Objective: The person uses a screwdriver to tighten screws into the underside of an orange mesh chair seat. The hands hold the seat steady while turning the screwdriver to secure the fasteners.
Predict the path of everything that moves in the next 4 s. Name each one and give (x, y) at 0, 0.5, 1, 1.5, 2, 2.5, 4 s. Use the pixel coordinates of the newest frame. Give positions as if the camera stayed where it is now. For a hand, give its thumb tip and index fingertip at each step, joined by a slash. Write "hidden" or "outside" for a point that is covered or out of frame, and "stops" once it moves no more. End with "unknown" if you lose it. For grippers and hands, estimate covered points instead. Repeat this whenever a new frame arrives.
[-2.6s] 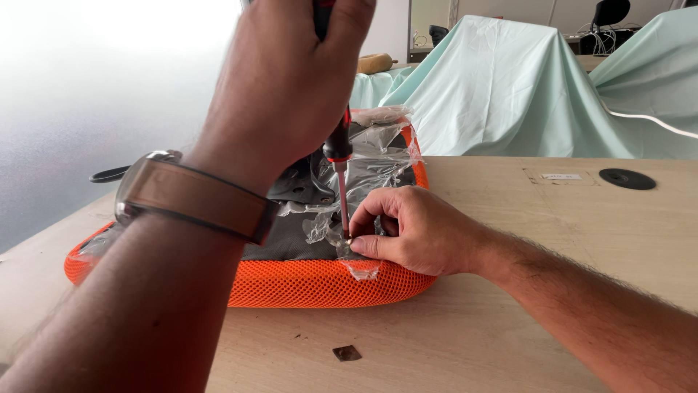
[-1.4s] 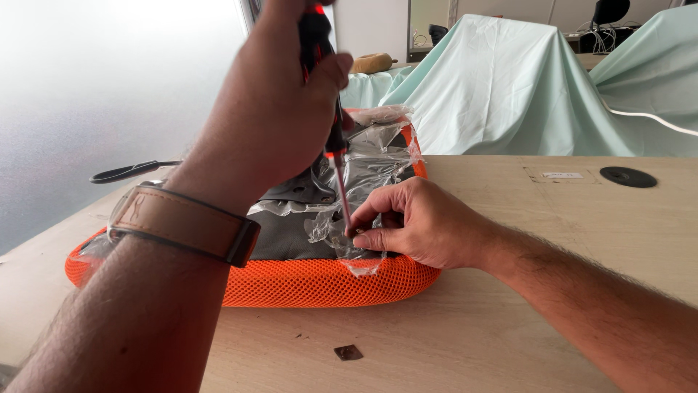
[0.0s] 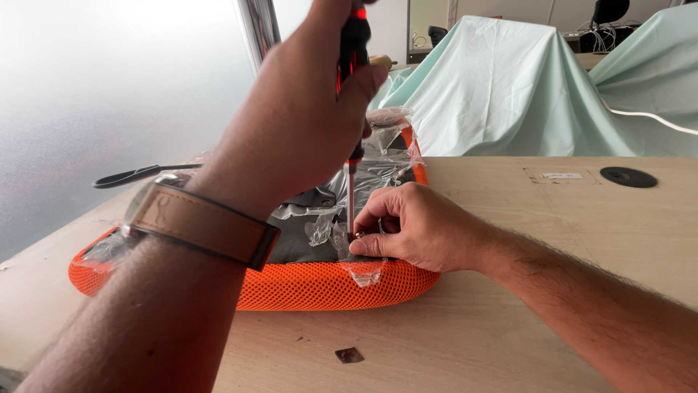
red and black screwdriver: (354, 142) (355, 139) (359, 132) (358, 130) (363, 124) (365, 124) (356, 124)
left hand: (383, 69)/(367, 15) (389, 52)/(367, 1) (379, 52)/(363, 25) (384, 49)/(362, 18) (391, 16)/(370, 22) (394, 31)/(376, 22) (378, 39)/outside

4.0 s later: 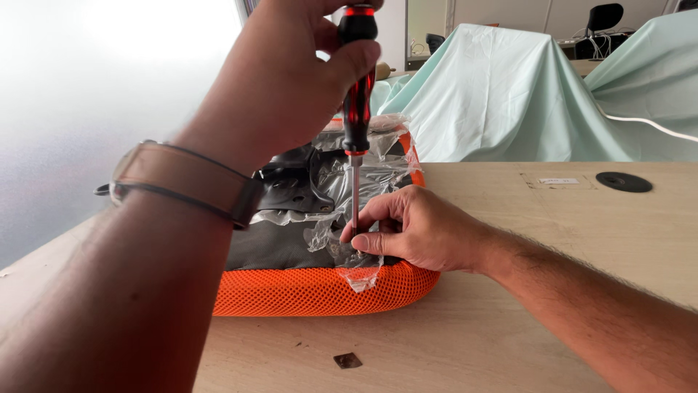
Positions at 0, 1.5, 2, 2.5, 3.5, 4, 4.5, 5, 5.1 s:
red and black screwdriver: (356, 129) (331, 139) (341, 139) (325, 124) (330, 128) (335, 140) (345, 145) (345, 128) (344, 127)
left hand: (377, 48)/(373, 7) (353, 15)/(316, 23) (373, 34)/(332, 36) outside/(318, 3) (357, 12)/(319, 24) (331, 14)/(333, 30) (360, 83)/(356, 20) (351, 47)/(340, 16) (351, 31)/(348, 6)

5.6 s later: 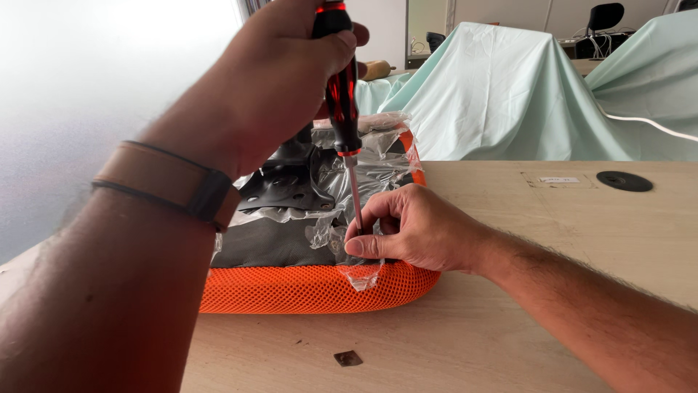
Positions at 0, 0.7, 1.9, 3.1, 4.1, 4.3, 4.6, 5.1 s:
red and black screwdriver: (345, 129) (353, 129) (350, 134) (357, 126) (348, 138) (334, 93) (309, 159) (315, 133)
left hand: (346, 42)/(349, 26) (360, 53)/(344, 14) (362, 34)/outside (346, 27)/outside (364, 63)/(321, 24) (370, 58)/(324, 32) (304, 30)/(286, 31) (283, 37)/(254, 3)

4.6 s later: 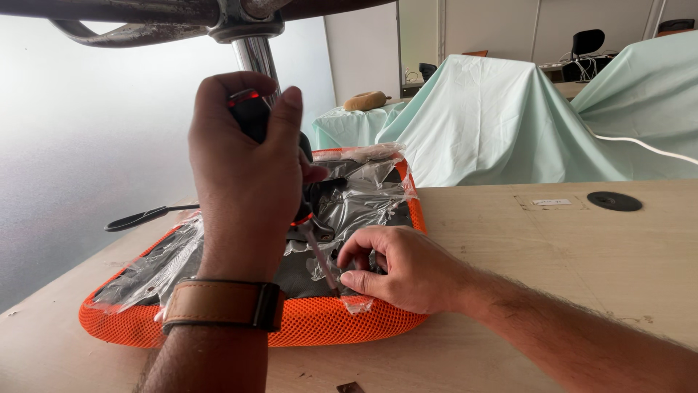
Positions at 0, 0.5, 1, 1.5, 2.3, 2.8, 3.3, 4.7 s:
red and black screwdriver: (300, 207) (305, 184) (288, 192) (300, 189) (306, 193) (324, 202) (335, 210) (345, 236)
small brass screw: hidden hidden (358, 281) (354, 275) (354, 271) (358, 272) (347, 267) hidden
left hand: (290, 98)/(275, 97) (272, 104)/(246, 76) (251, 109)/(224, 83) (266, 104)/(239, 78) (273, 109)/(248, 82) (302, 113)/(276, 79) (317, 112)/(292, 70) (341, 93)/(326, 72)
right hand: (346, 283)/(347, 275) (350, 282)/(348, 280) (362, 289)/(354, 282) (354, 286)/(352, 279) (354, 286)/(353, 273) (354, 288)/(355, 277) (348, 281)/(346, 274) (336, 285)/(358, 279)

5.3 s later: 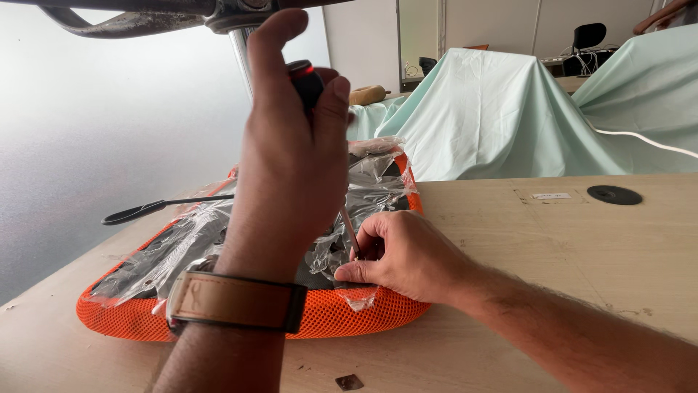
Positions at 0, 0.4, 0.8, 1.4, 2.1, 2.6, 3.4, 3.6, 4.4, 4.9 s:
red and black screwdriver: (342, 210) (347, 200) (342, 229) (333, 210) (330, 178) (335, 185) (314, 122) (316, 126) (343, 185) (341, 181)
left hand: (341, 76)/(303, 26) (339, 82)/(323, 34) (344, 75)/(320, 60) (330, 113)/(314, 71) (320, 97)/(285, 47) (327, 102)/(292, 45) (340, 108)/(304, 47) (345, 111)/(309, 48) (341, 102)/(302, 39) (343, 95)/(305, 29)
right hand: (336, 279)/(362, 268) (340, 274)/(353, 270) (348, 284)/(345, 274) (349, 267)/(343, 266) (348, 278)/(352, 272) (346, 278)/(351, 272) (345, 277)/(346, 268) (346, 277)/(348, 267) (344, 276)/(350, 273) (344, 278)/(349, 274)

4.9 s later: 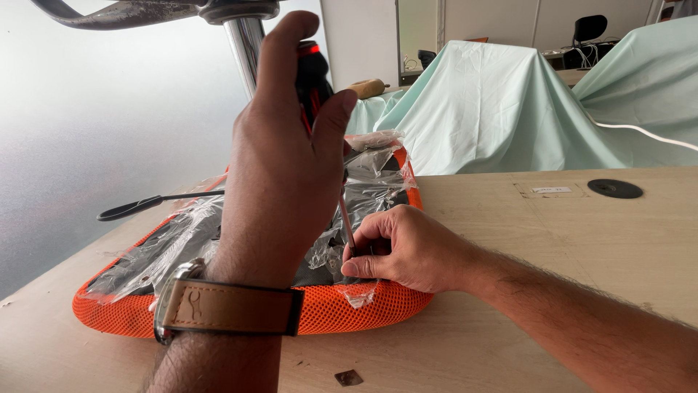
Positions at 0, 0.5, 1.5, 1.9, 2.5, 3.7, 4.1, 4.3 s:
red and black screwdriver: (342, 175) (348, 209) (339, 154) (330, 173) (365, 163) (349, 160) (360, 154) (355, 166)
left hand: (345, 87)/(307, 18) (351, 73)/(328, 37) (333, 71)/(323, 38) (315, 69)/(282, 15) (372, 76)/(363, 38) (369, 86)/(340, 34) (355, 79)/(342, 6) (375, 84)/(340, 29)

